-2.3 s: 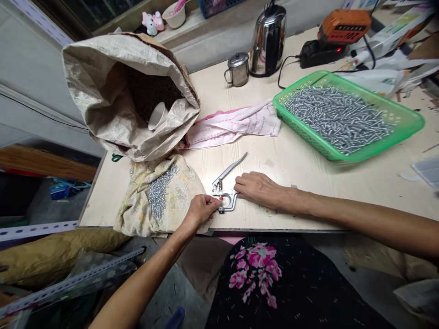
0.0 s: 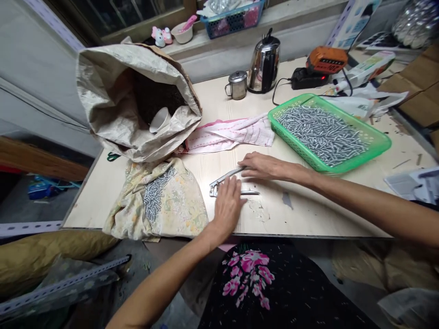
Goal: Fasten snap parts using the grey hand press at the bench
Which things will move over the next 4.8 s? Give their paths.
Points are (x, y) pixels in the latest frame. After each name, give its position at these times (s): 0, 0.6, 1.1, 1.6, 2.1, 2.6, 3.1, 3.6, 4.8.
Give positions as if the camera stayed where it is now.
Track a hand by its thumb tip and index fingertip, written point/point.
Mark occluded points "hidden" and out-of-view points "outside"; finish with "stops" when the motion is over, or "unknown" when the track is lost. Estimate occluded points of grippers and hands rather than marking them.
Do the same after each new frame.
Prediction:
grey metal hand press: (224, 183) (220, 187) (218, 183) (225, 185) (225, 188) (226, 189) (227, 190) (232, 188) (224, 190)
small metal snap part: hidden hidden hidden (185, 180) (217, 198) (219, 200) (220, 201) hidden hidden
left hand: (245, 197)/(243, 181) (245, 235)/(247, 227) (172, 178)/(174, 178) (184, 179)/(186, 180) (218, 200)/(216, 203) (223, 202)/(218, 208) (225, 201)/(219, 207) (236, 198)/(232, 183) (269, 224)/(262, 198)
right hand: (243, 178)/(242, 172) (220, 205)/(222, 207) (217, 205)/(222, 208) (266, 132)/(258, 129) (238, 194)/(239, 195) (240, 192)/(241, 198) (241, 197)/(232, 172) (240, 192)/(230, 173) (242, 166)/(242, 167)

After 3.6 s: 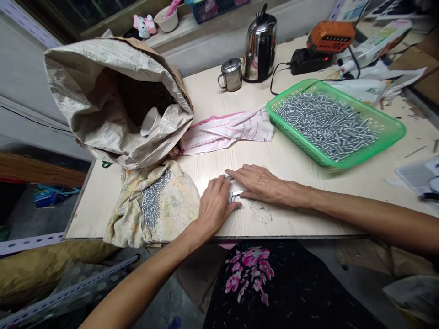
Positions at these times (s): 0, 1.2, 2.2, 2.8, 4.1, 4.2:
small metal snap part: hidden hidden hidden (190, 198) (219, 207) (219, 207)
left hand: (236, 200)/(231, 184) (272, 227)/(264, 199) (168, 178)/(169, 179) (191, 198)/(190, 199) (224, 207)/(218, 212) (224, 206)/(218, 212)
right hand: (240, 194)/(229, 175) (240, 165)/(241, 166) unknown

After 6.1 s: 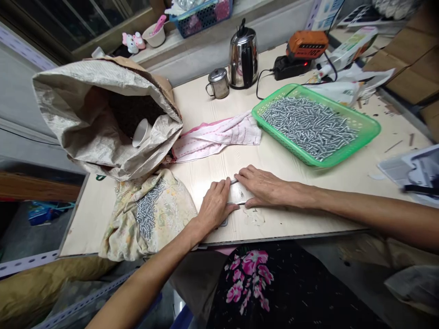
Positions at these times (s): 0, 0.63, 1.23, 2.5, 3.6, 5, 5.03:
grey metal hand press: (231, 193) (220, 187) (218, 192) (218, 197) (218, 200) stops
left hand: (239, 204)/(234, 179) (241, 199)/(237, 184) (254, 240)/(251, 228) (161, 189)/(165, 193) (209, 213)/(207, 215) (213, 216)/(213, 222) (214, 216)/(213, 222)
right hand: (246, 205)/(238, 186) (240, 187)/(238, 179) (211, 216)/(216, 217) (239, 203)/(236, 204) (242, 203)/(244, 210) (240, 207)/(229, 181) (240, 207)/(228, 180)

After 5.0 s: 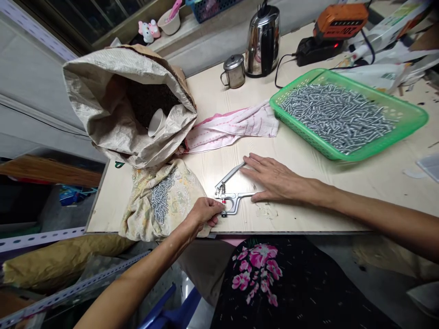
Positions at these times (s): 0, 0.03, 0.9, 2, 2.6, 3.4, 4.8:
grey metal hand press: (230, 191) (231, 191) (242, 186) (225, 185) (220, 193) (229, 185) (227, 188)
small metal snap part: (224, 205) (224, 205) hidden hidden (212, 174) hidden hidden
small metal snap part: hidden hidden hidden hidden hidden (211, 191) (221, 201)
left hand: (224, 206)/(223, 212) (225, 206)/(223, 211) (247, 198)/(247, 177) (266, 206)/(262, 186) (176, 185)/(179, 182) (211, 192)/(211, 194) (226, 201)/(220, 207)
right hand: (252, 199)/(241, 172) (252, 199)/(241, 171) (254, 199)/(248, 180) (241, 156)/(241, 157) (216, 174)/(216, 177) (244, 188)/(247, 193) (246, 197)/(234, 167)

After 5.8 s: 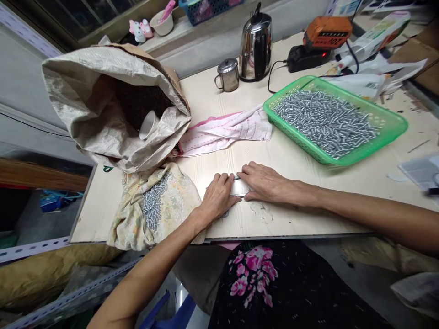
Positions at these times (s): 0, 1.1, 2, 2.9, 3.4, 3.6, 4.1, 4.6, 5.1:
grey metal hand press: (233, 187) (215, 203) (217, 195) (217, 195) (219, 195) (220, 196) (220, 196) (232, 189) (221, 187)
left hand: (237, 197)/(235, 178) (262, 229)/(257, 209) (169, 180)/(172, 183) (215, 207)/(211, 211) (217, 210)/(213, 214) (217, 210)/(213, 214) (218, 207)/(215, 206) (237, 199)/(235, 186) (245, 206)/(239, 187)
right hand: (246, 195)/(243, 182) (217, 195)/(219, 197) (255, 181)/(249, 177) (237, 197)/(237, 205) (235, 199)/(235, 203) (235, 203)/(226, 178) (235, 197)/(234, 186) (245, 190)/(242, 189) (242, 181)/(241, 177)

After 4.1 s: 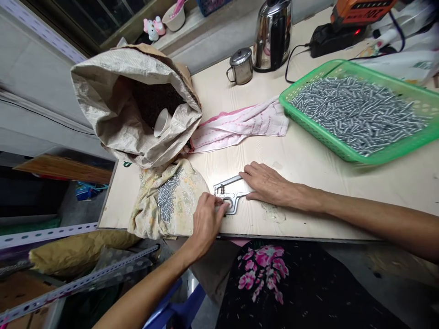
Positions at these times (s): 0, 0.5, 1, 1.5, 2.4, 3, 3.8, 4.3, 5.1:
grey metal hand press: (230, 192) (242, 186) (232, 184) (230, 190) (232, 198) (239, 199) (237, 197) (238, 198) (250, 187)
left hand: (228, 203)/(225, 201) (248, 196)/(246, 183) (255, 204)/(250, 184) (273, 233)/(265, 211) (180, 170)/(183, 170) (232, 208)/(230, 212) (237, 211)/(232, 218) (238, 213)/(234, 221) (253, 197)/(253, 179)
right hand: (246, 194)/(244, 183) (256, 187)/(254, 186) (253, 178)/(253, 174) (227, 203)/(230, 205) (226, 208)/(227, 209) (261, 199)/(260, 194) (256, 196)/(259, 203) (257, 202)/(244, 176) (264, 193)/(261, 182)

